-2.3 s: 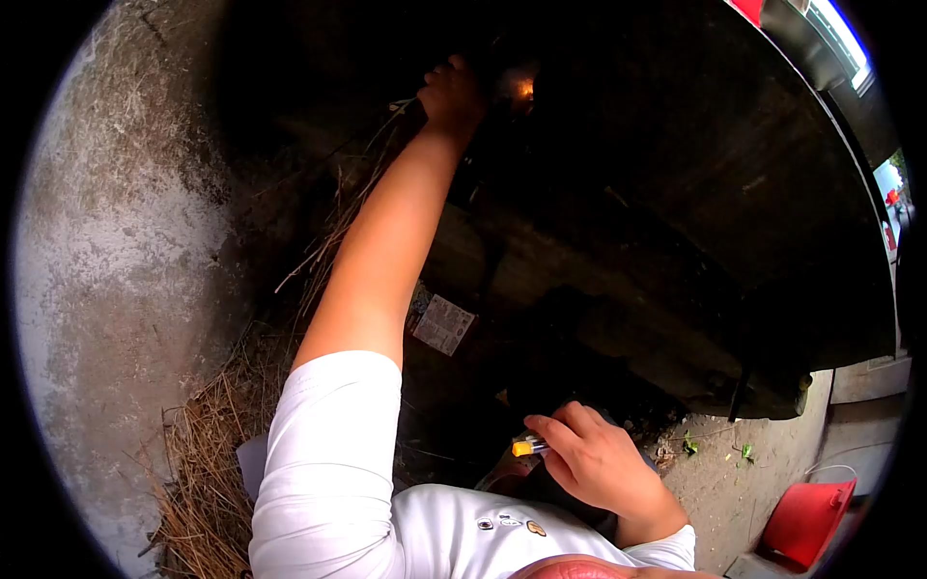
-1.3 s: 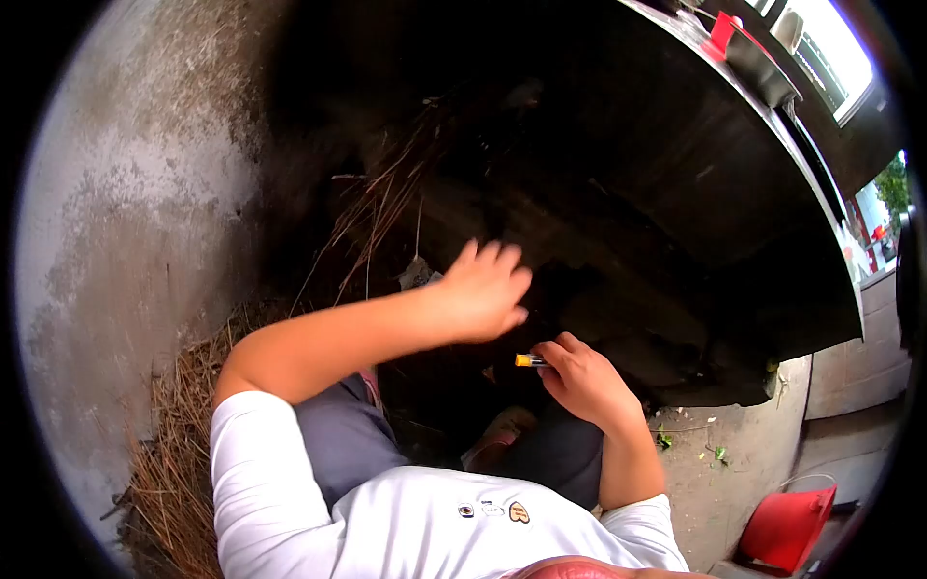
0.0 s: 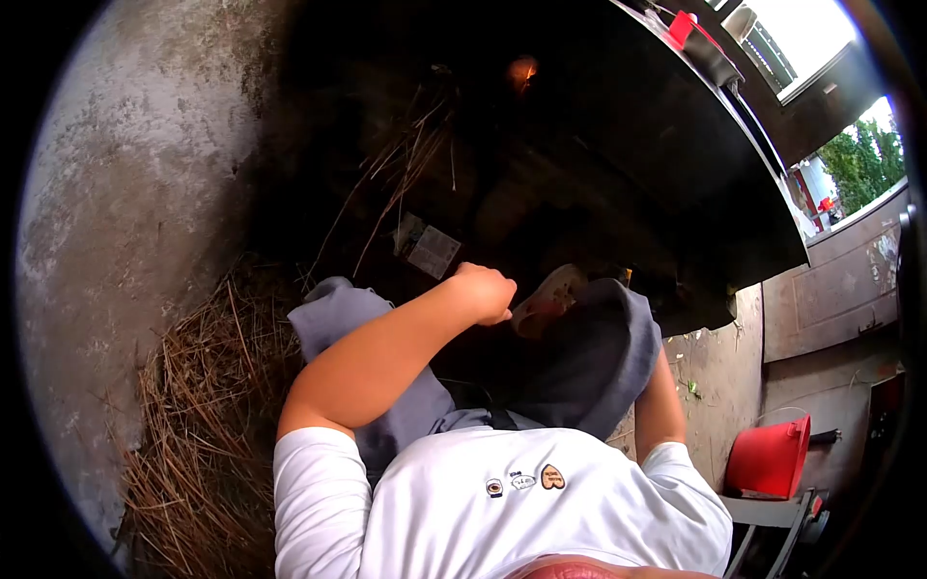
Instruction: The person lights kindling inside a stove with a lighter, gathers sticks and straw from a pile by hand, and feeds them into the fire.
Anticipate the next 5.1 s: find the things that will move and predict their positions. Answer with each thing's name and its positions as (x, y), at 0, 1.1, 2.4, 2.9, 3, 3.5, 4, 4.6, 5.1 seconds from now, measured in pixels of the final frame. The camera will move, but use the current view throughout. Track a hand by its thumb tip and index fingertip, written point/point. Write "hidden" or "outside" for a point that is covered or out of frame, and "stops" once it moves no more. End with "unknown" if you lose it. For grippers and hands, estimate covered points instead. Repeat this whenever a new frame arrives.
yellow lighter: (627, 278) (525, 305) (514, 291) (506, 290) (505, 290) (505, 299) (502, 302) (506, 281) hidden
small bunch of thin twigs: (413, 156) (413, 156) (423, 110) (442, 104) (445, 103) (453, 101) (461, 104) (458, 113) (454, 117)
left hand: (506, 319)/(495, 297) (617, 354)/(633, 311) (441, 130)/(415, 87) (442, 118)/(436, 87) (446, 115)/(439, 84) (453, 114)/(446, 84) (457, 124)/(456, 92) (452, 129)/(464, 99) (447, 131)/(456, 104)
right hand: (599, 314)/(597, 297) (542, 305)/(539, 296) (533, 290)/(526, 281) (524, 289)/(519, 280) (523, 290)/(519, 279) (521, 297)/(519, 287) (520, 301)/(515, 290) (525, 285)/(523, 276) (591, 158)/(604, 143)

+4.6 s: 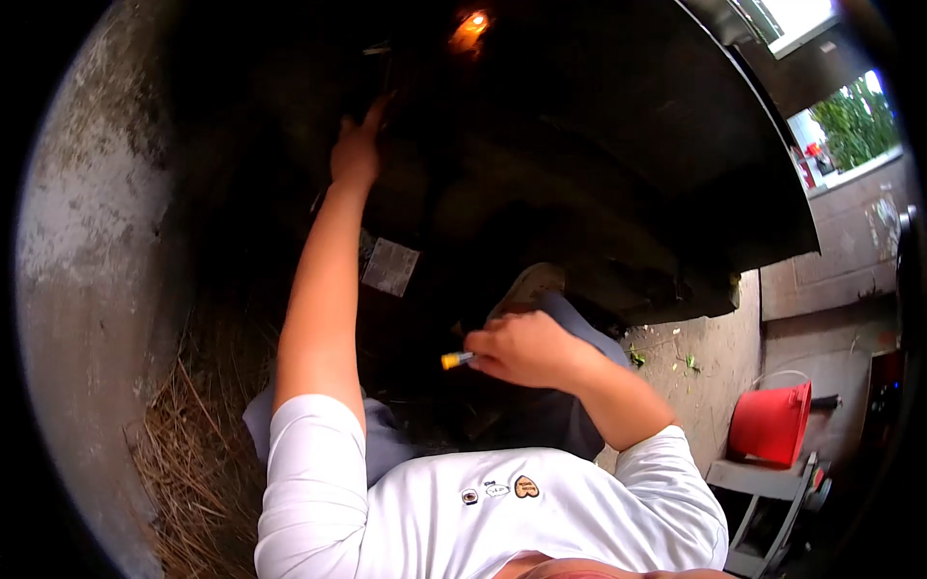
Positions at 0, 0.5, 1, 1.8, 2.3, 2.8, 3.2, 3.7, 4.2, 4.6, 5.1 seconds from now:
small bunch of thin twigs: (380, 116) (376, 120) (347, 216) stops
large bundle of straw and sticks: hidden hidden hidden hidden (223, 510) (223, 510) (245, 488) (207, 477) (176, 446) (195, 476) (195, 476)
left hand: (373, 140)/(384, 97) (370, 141)/(376, 103) (397, 153)/(365, 88) (392, 357)/(371, 304) (296, 473)/(286, 470) (317, 468)/(275, 477) (302, 475)/(282, 481) (248, 477)/(240, 479) (196, 437)/(176, 439) (178, 468)/(156, 498) (226, 470)/(212, 490)
right hand: (481, 362)/(479, 348) (567, 151)/(583, 128) (482, 372)/(464, 346) (503, 287)/(482, 271) (495, 273)/(480, 256) (487, 287)/(476, 271) (480, 297)/(470, 280) (491, 289)/(479, 275) (493, 283)/(479, 266) (494, 276)/(483, 261) (495, 279)/(489, 264)

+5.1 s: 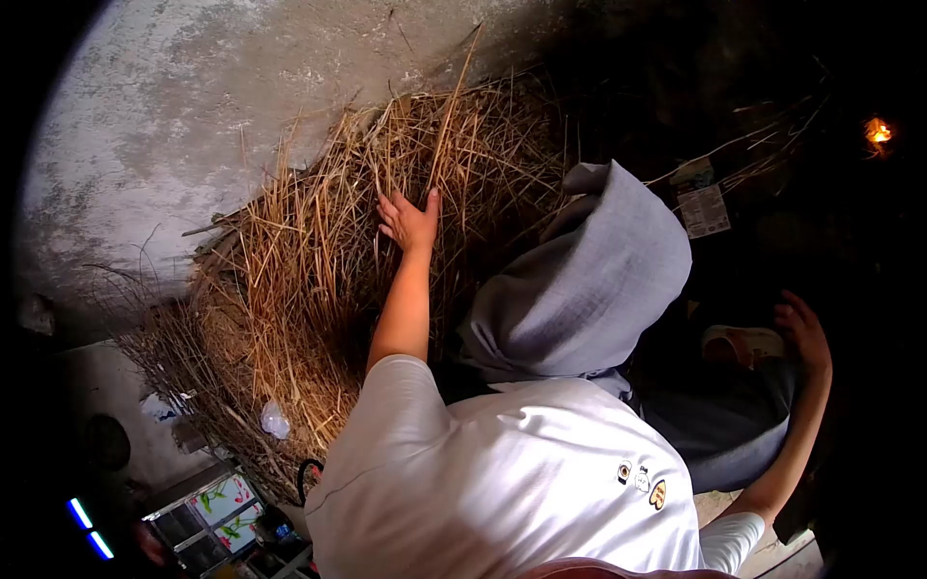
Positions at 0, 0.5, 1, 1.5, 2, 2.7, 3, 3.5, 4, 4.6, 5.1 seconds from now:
large bundle of straw and sticks: (442, 159) (442, 159) (491, 167) (493, 126) (493, 126) (516, 150) (516, 154) (528, 143) (497, 132) (470, 120) (632, 32)
left hand: (433, 192)/(394, 193) (444, 192)/(399, 166) (489, 212)/(464, 196) (476, 129)/(419, 114) (535, 173)/(484, 148) (501, 202)/(489, 175) (498, 202)/(490, 186) (489, 198)/(483, 181) (455, 180)/(432, 153) (441, 160)/(410, 137) (498, 92)/(472, 50)
right hand: (788, 306)/(785, 293) (788, 310)/(785, 298) (789, 316)/(787, 303) (790, 339)/(791, 325) (788, 333)/(789, 323) (782, 334)/(782, 319) (781, 341)/(782, 328) (782, 341)/(784, 328) (788, 318)/(790, 297) (756, 267)/(748, 247) (628, 137)/(633, 94)

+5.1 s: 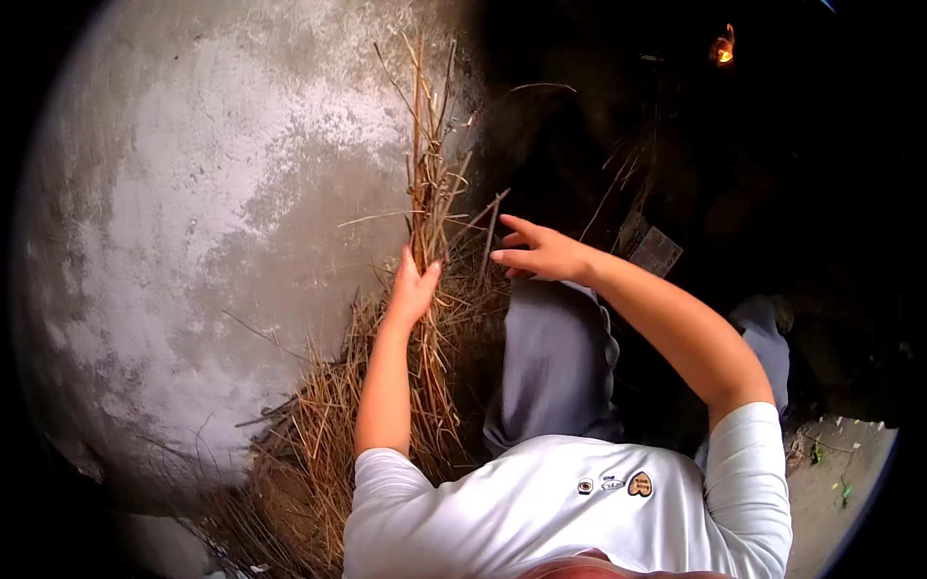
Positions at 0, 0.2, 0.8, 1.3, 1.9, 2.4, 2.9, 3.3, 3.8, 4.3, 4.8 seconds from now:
large bundle of straw and sticks: (426, 217) (468, 201) (518, 202) (429, 190) (469, 166) (528, 166) (528, 124) (600, 99) (600, 98) (639, 55) (662, 33)
left hand: (431, 262)/(407, 240) (461, 260)/(439, 232) (500, 276)/(482, 237) (442, 246)/(440, 238) (486, 233)/(482, 213) (468, 252)/(415, 208) (487, 243)/(415, 191) (505, 264)/(494, 242) (508, 253)/(487, 215) (565, 166)/(550, 135) (628, 82)/(608, 66)
right hand: (495, 254)/(505, 219) (494, 220)/(491, 233) (523, 174)/(520, 200) (559, 176)/(558, 166) (459, 240)/(459, 176) (517, 144)/(521, 148) (533, 85)/(542, 94) (557, 87)/(563, 102) (569, 76)/(571, 90) (627, 46)/(625, 59) (673, 31)/(673, 38)

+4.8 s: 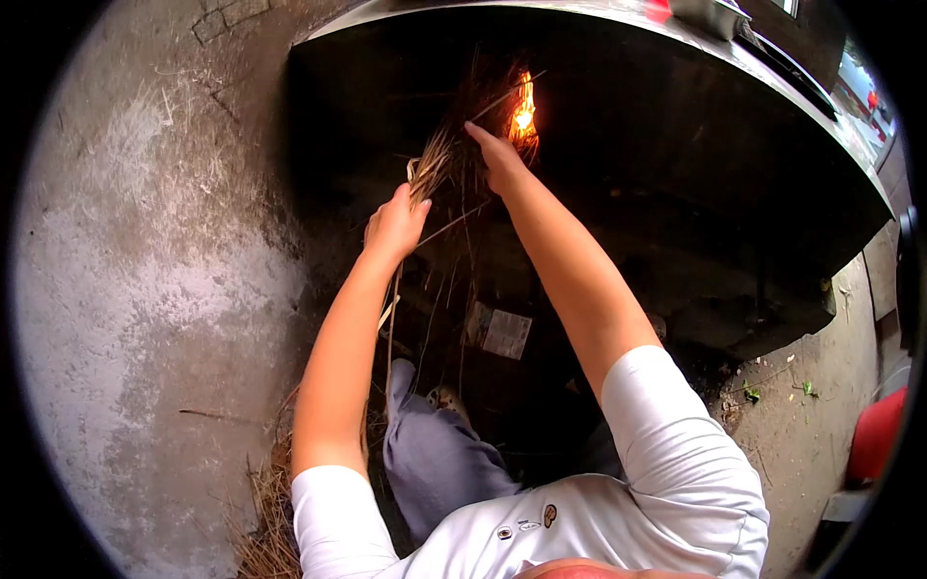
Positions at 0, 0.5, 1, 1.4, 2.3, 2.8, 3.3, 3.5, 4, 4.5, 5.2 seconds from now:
large bundle of straw and sticks: (452, 145) (483, 126) (491, 124) (496, 131) (481, 123) (478, 119) (478, 120) stops
left hand: (427, 203)/(406, 189) (467, 166)/(446, 162) (470, 160)/(437, 140) (515, 204)/(458, 156) (444, 184)/(442, 144) (440, 175)/(441, 134) (447, 176)/(440, 138) (447, 179)/(440, 141) (455, 186)/(444, 150) (460, 191)/(446, 156) (463, 201)/(444, 163)
right hand: (467, 125)/(470, 129) (517, 408)/(499, 367) (554, 416)/(543, 381) (551, 422)/(539, 385) (556, 423)/(543, 386) (544, 423)/(531, 388) (541, 426)/(528, 391) (537, 428)/(523, 393) (530, 432)/(516, 396) (527, 435)/(511, 401) (531, 444)/(512, 416)

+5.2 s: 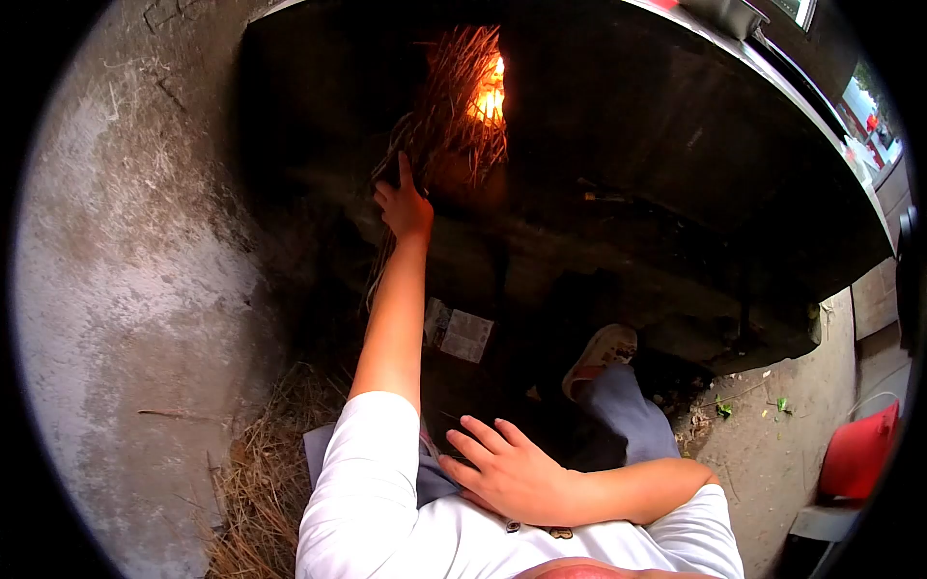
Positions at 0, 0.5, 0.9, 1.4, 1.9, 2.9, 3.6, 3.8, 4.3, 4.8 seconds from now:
large bundle of straw and sticks: (442, 113) (440, 115) (441, 116) (447, 118) (438, 131) (430, 131) stops
left hand: (419, 195)/(399, 154) (417, 193)/(398, 155) (415, 196)/(398, 157) (440, 212)/(399, 160) (431, 249)/(375, 210) (419, 240)/(379, 214) (420, 238)/(380, 213) (421, 234)/(380, 214) stops

